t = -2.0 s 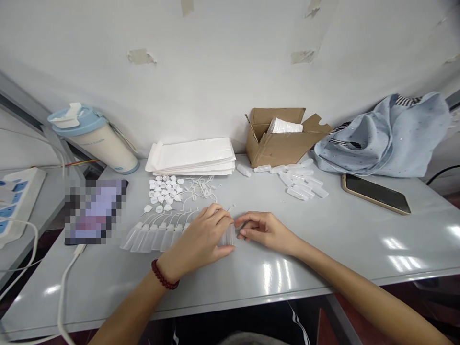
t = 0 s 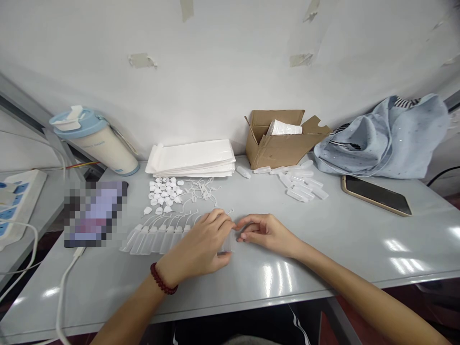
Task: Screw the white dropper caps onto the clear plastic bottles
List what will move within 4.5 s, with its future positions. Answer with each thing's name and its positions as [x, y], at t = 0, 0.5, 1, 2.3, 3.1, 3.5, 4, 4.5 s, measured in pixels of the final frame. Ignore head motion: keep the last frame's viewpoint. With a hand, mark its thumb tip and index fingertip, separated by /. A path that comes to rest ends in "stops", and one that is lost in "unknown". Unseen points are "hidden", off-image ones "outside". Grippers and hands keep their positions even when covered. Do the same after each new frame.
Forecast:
clear plastic bottle: hidden hidden hidden [294, 193] [243, 217] [242, 221] [243, 216] [246, 221]
white dropper cap with thin tip: hidden hidden hidden [192, 189] [226, 213] [230, 217] [236, 208] [241, 213]
left hand: [227, 250]/[235, 238] [229, 251]/[237, 234] [211, 208]/[218, 206] [194, 191]/[196, 191] [225, 212]/[224, 213] [228, 218]/[231, 215] [232, 220]/[240, 210] [232, 224]/[244, 215]
right hand: [241, 237]/[235, 230] [240, 237]/[235, 229] [246, 228]/[242, 223] [294, 190]/[292, 186] [253, 226]/[260, 222] [249, 228]/[256, 226] [246, 226]/[246, 209] [245, 231]/[239, 211]

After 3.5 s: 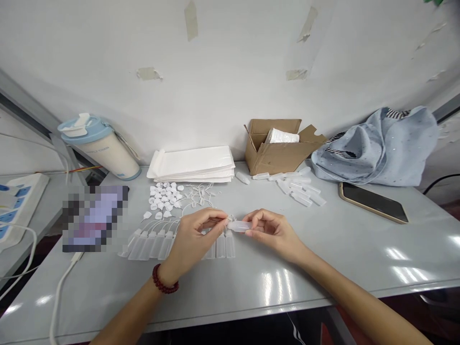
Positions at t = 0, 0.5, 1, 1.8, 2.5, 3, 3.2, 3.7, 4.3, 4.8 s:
clear plastic bottle: [241, 226] [242, 221] [245, 227] [246, 233] [246, 231] [245, 238] [242, 242] [240, 245] stops
white dropper cap with thin tip: [229, 222] [235, 214] [240, 218] [239, 225] [243, 220] hidden hidden hidden hidden hidden
left hand: [227, 223]/[230, 221] [231, 225]/[239, 215] [230, 229]/[243, 220] [239, 231]/[241, 228] [246, 243]/[247, 215] [243, 244]/[249, 226] [243, 250]/[247, 231] [242, 256]/[244, 239] [238, 257]/[244, 242] [237, 254]/[244, 239]
right hand: [247, 233]/[255, 231] [244, 232]/[245, 215] [243, 237]/[238, 217] [241, 241]/[238, 224] [244, 231]/[242, 220] [243, 228]/[240, 227] [243, 229]/[238, 231] [245, 235]/[239, 234] [245, 240]/[241, 237] [244, 240]/[242, 238]

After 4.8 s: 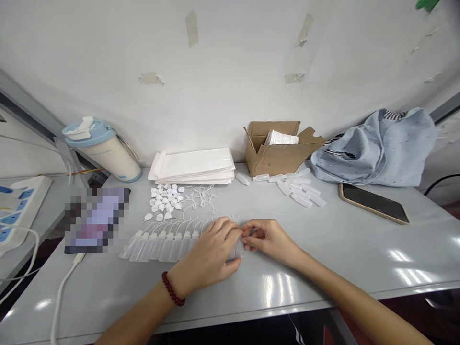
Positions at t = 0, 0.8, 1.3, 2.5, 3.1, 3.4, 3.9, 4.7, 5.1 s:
clear plastic bottle: [244, 179] [244, 179] [244, 179] [243, 188] [248, 217] [241, 220] [243, 223] [243, 230] [245, 230]
white dropper cap with thin tip: hidden hidden hidden [207, 201] [236, 221] [236, 220] [237, 222] [241, 218] [246, 218]
left hand: [238, 256]/[245, 240] [231, 230]/[236, 224] [217, 207]/[219, 203] [204, 206]/[213, 201] [236, 224]/[236, 225] [237, 227]/[240, 228] [237, 228]/[239, 222] [244, 236]/[245, 218] [247, 243]/[247, 222]
right hand: [245, 241]/[242, 239] [246, 230]/[246, 230] [280, 194]/[278, 194] [247, 193]/[241, 188] [245, 222]/[240, 217] [244, 228]/[233, 216] [245, 231]/[235, 214] [247, 225]/[236, 223] [242, 231]/[249, 223]

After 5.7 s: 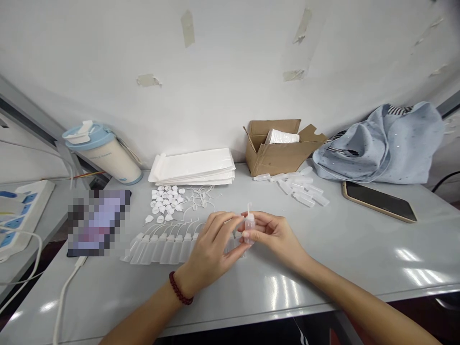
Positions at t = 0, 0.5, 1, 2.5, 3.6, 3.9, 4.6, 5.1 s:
clear plastic bottle: [249, 231] [248, 231] [247, 234] [247, 246] stops
white dropper cap with thin tip: [249, 218] [247, 218] [247, 222] hidden hidden hidden [245, 231] [245, 231]
left hand: [246, 240]/[247, 221] [243, 238]/[248, 222] [245, 242]/[250, 221] [252, 254]/[253, 232] [251, 255]/[252, 237] [252, 257]/[252, 234] [203, 210]/[210, 205] [202, 210]/[209, 206]
right hand: [243, 234]/[239, 219] [243, 232]/[240, 233] [242, 236]/[241, 227] [249, 235]/[239, 228] [254, 241]/[241, 224] [253, 240]/[241, 225] [274, 206]/[268, 197] [282, 195]/[278, 189]

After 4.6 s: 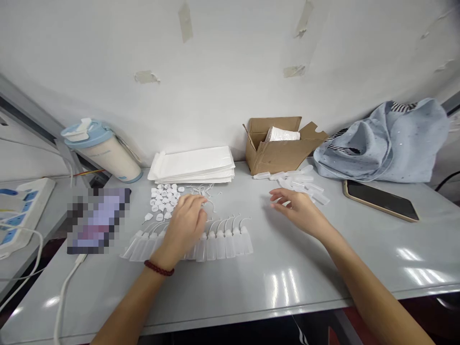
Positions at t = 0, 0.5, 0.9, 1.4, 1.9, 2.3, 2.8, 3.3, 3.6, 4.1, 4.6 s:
clear plastic bottle: hidden hidden hidden hidden hidden [282, 190] [282, 191] [255, 205] [243, 219] [242, 225] [244, 226]
white dropper cap with thin tip: hidden hidden hidden [195, 199] [189, 197] [190, 198] [187, 195] [218, 207] [232, 220] [234, 223] [236, 220]
left hand: [202, 209]/[209, 203] [200, 209]/[208, 204] [198, 204]/[203, 197] [196, 201]/[198, 201] [192, 199]/[194, 201] [192, 199]/[193, 202] [188, 195]/[186, 189] [215, 206]/[215, 204] [230, 215]/[230, 217] [231, 217]/[235, 221] [234, 225]/[240, 221]
right hand: [273, 204]/[267, 196] [282, 194]/[277, 187] [285, 192]/[280, 185] [284, 192]/[280, 185] [283, 193]/[277, 188] [283, 194]/[277, 188] [284, 194]/[278, 191] [259, 210]/[255, 202] [251, 227]/[241, 217] [249, 233]/[239, 220] [248, 234]/[238, 218]

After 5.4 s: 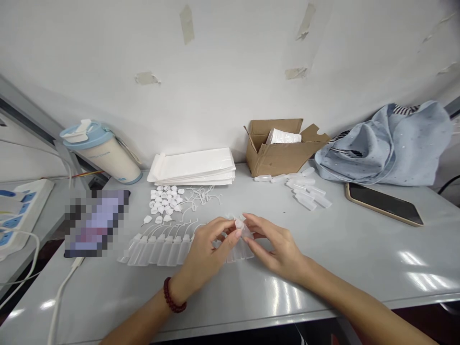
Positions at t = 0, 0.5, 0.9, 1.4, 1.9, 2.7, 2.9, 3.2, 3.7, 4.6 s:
clear plastic bottle: [245, 232] [247, 232] [245, 235] [245, 234] [246, 233] [255, 241] [260, 248] stops
white dropper cap with thin tip: [239, 223] [242, 221] [239, 227] [241, 224] [242, 225] [252, 226] hidden hidden hidden hidden
left hand: [238, 231]/[242, 232] [235, 230]/[240, 226] [239, 231]/[245, 230] [238, 231]/[244, 226] [240, 241]/[243, 223] [258, 252]/[258, 228] [265, 258]/[265, 235] [263, 260]/[263, 240] [259, 256]/[260, 235] [256, 254]/[259, 236]
right hand: [249, 239]/[241, 218] [249, 237]/[241, 223] [247, 242]/[239, 226] [248, 241]/[239, 223] [249, 241]/[241, 223] [255, 237]/[250, 238] [263, 239]/[261, 245] [262, 240]/[259, 246] [259, 237]/[255, 243] [259, 236]/[257, 238]

